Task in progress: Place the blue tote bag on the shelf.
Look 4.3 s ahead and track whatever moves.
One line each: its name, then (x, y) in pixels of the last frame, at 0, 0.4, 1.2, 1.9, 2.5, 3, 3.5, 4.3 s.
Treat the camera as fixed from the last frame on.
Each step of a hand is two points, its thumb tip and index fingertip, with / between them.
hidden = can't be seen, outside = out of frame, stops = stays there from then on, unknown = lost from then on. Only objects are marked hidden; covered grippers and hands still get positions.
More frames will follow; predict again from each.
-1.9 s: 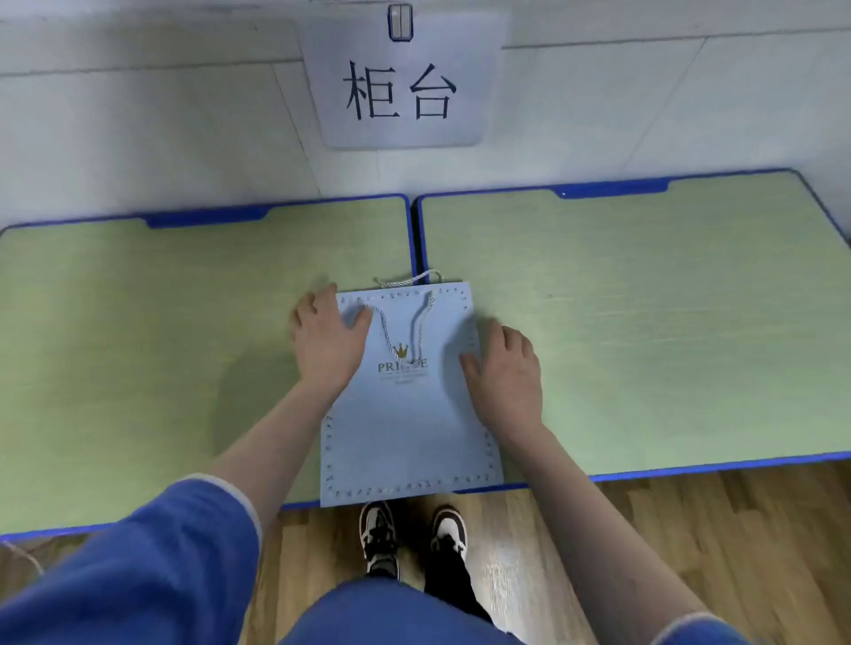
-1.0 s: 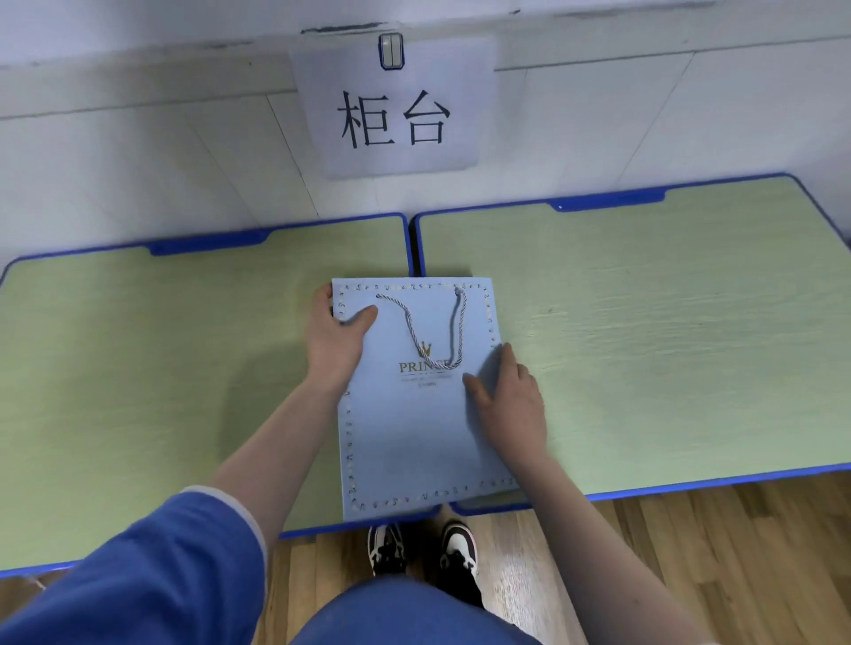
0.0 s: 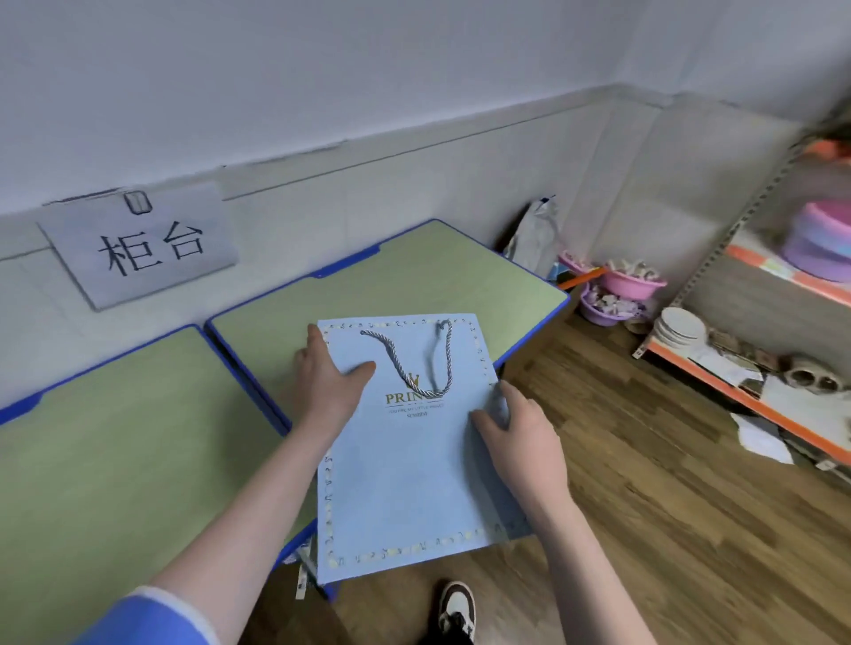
light blue tote bag with rope handles: (415, 442) (545, 448) outside outside outside outside outside outside
left hand: (370, 357)/(315, 320) (518, 346)/(472, 294) outside outside outside outside outside outside
right hand: (479, 405)/(487, 382) (633, 446)/(645, 436) outside outside outside outside outside outside

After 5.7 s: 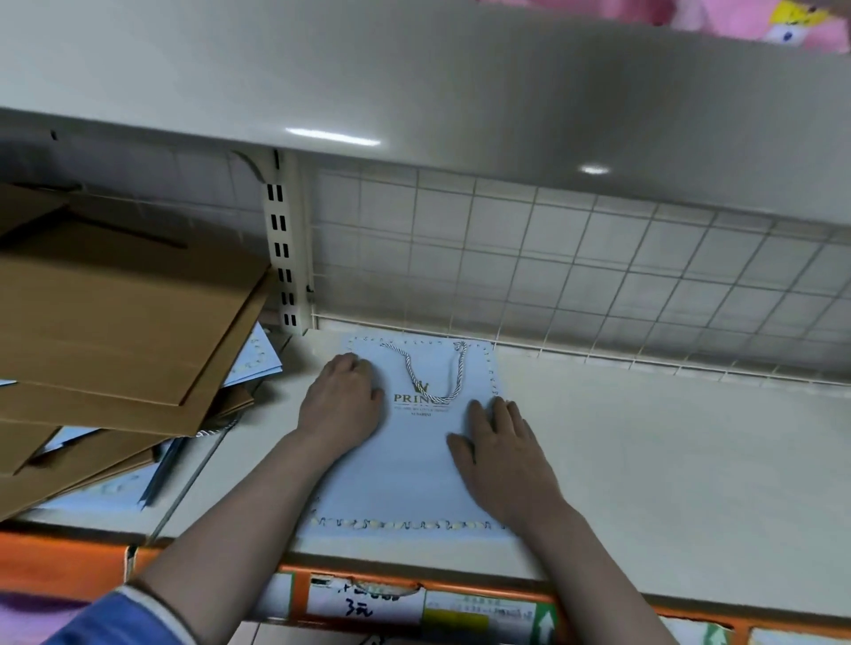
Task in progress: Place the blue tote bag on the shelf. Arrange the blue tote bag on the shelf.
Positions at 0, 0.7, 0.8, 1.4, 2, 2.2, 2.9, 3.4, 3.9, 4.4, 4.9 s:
light blue tote bag with rope handles: (415, 432) (405, 427) (404, 427) (391, 421) (382, 409) stops
left hand: (369, 381)/(363, 377) (370, 373)/(363, 368) (367, 374)/(361, 371) (355, 371)/(347, 370) (367, 403)/(340, 351) (314, 467)/(284, 406) outside outside outside outside outside
right hand: (462, 434)/(473, 396) (436, 428)/(459, 395) (430, 426)/(457, 391) (424, 423)/(441, 384) (493, 453)/(512, 436) (470, 459)/(483, 434) (17, 506)/(68, 435) outside outside outside outside

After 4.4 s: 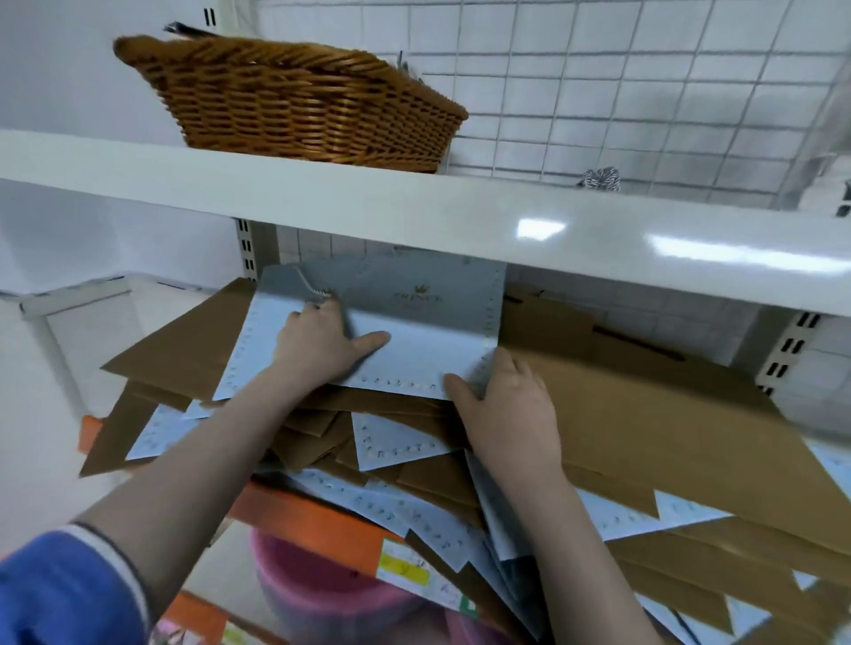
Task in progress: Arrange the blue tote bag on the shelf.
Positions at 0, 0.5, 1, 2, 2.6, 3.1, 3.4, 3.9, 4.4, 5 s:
light blue tote bag with crown logo: (419, 326) (398, 335) (392, 435) outside outside outside outside outside stops
left hand: (390, 329)/(332, 307) (341, 326)/(329, 316) (346, 374)/(346, 347) outside outside outside outside outside outside outside
right hand: (448, 366)/(487, 349) (438, 372)/(486, 367) (413, 521)/(482, 507) outside outside outside outside outside outside outside

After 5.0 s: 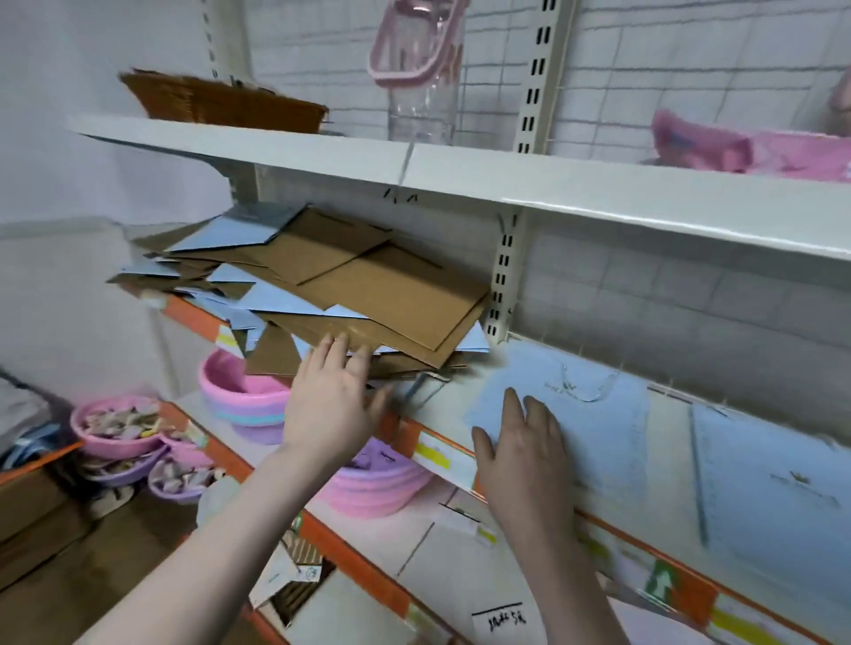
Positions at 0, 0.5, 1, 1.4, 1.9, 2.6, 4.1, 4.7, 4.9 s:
light blue tote bag with rope handles: (237, 229) (237, 229) (237, 229) (237, 229) (251, 235) (246, 240) (456, 516) (599, 467) (587, 440)
left hand: (388, 394)/(359, 377) (199, 310)/(177, 286) (185, 239)/(167, 223) (207, 228)/(195, 215) (220, 225)/(214, 223) (206, 215)/(198, 199) (401, 445)/(403, 384) (552, 417)/(532, 380) (541, 397)/(525, 384)
right hand: (473, 457)/(508, 416) (301, 354)/(330, 328) (246, 253)/(275, 233) (229, 247)/(258, 236) (236, 227)/(270, 226) (236, 224)/(263, 223) (411, 632)/outside (647, 513)/(679, 534) (635, 474)/(663, 484)

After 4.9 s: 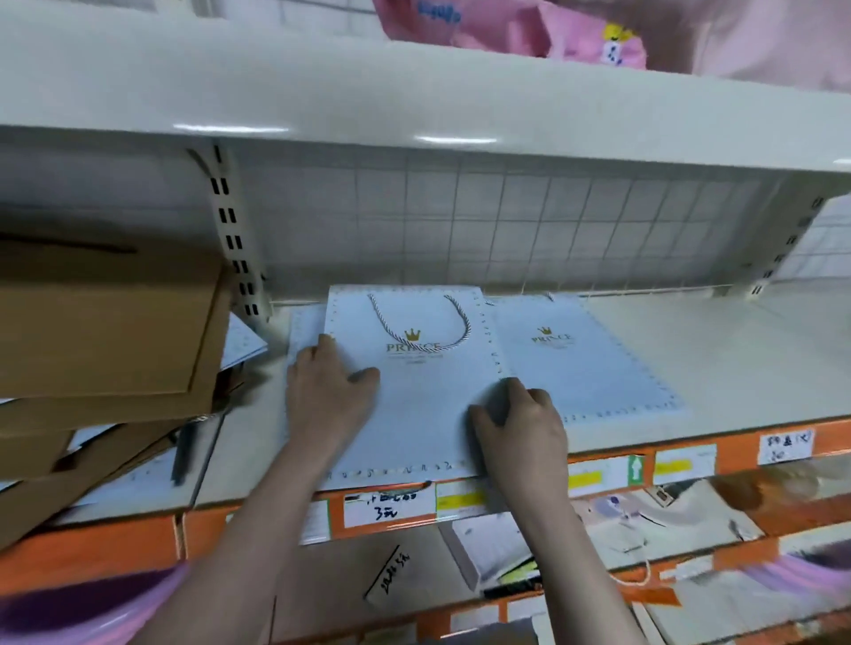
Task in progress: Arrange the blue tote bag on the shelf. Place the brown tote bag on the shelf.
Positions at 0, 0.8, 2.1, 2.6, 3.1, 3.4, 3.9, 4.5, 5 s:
light blue tote bag with rope handles: (415, 382) (369, 375) (368, 343) stops
left hand: (365, 369)/(340, 363) (325, 362)/(305, 366) (287, 442)/(220, 428) outside outside outside outside outside outside
right hand: (482, 402)/(502, 396) (435, 373)/(446, 356) (403, 403)/(424, 354) (171, 441)/(220, 377) outside outside outside outside outside

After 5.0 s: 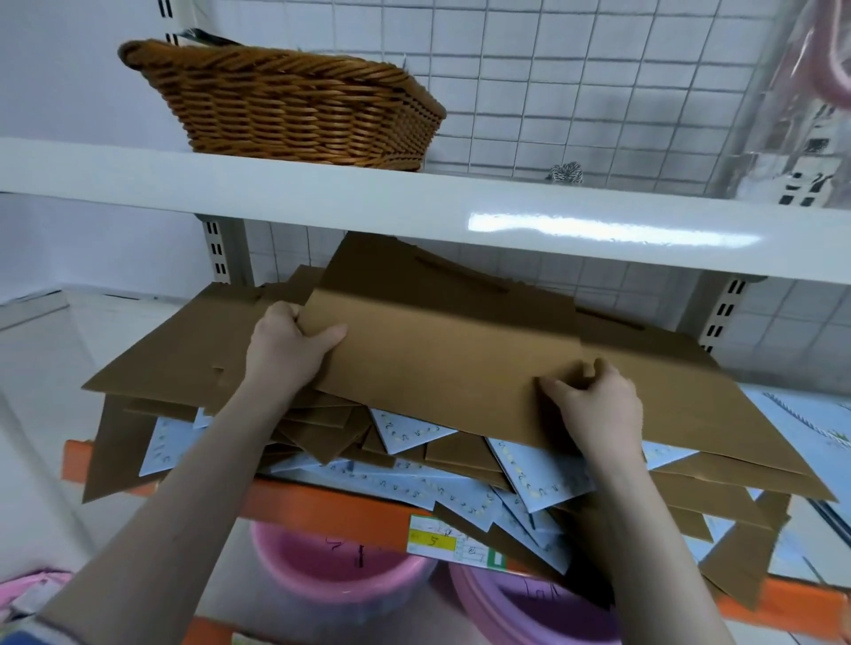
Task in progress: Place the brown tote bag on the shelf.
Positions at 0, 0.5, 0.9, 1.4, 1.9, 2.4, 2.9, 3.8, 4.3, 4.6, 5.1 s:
brown paper tote bag: (445, 343) (423, 336) (446, 439) (740, 613) outside outside outside outside outside outside outside
left hand: (342, 319)/(307, 311) (302, 345)/(266, 340) (310, 417)/(272, 375) (582, 592)/(501, 482) outside outside outside outside outside outside outside
right hand: (542, 375)/(576, 375) (538, 392)/(581, 385) (586, 509)/(640, 466) outside unknown

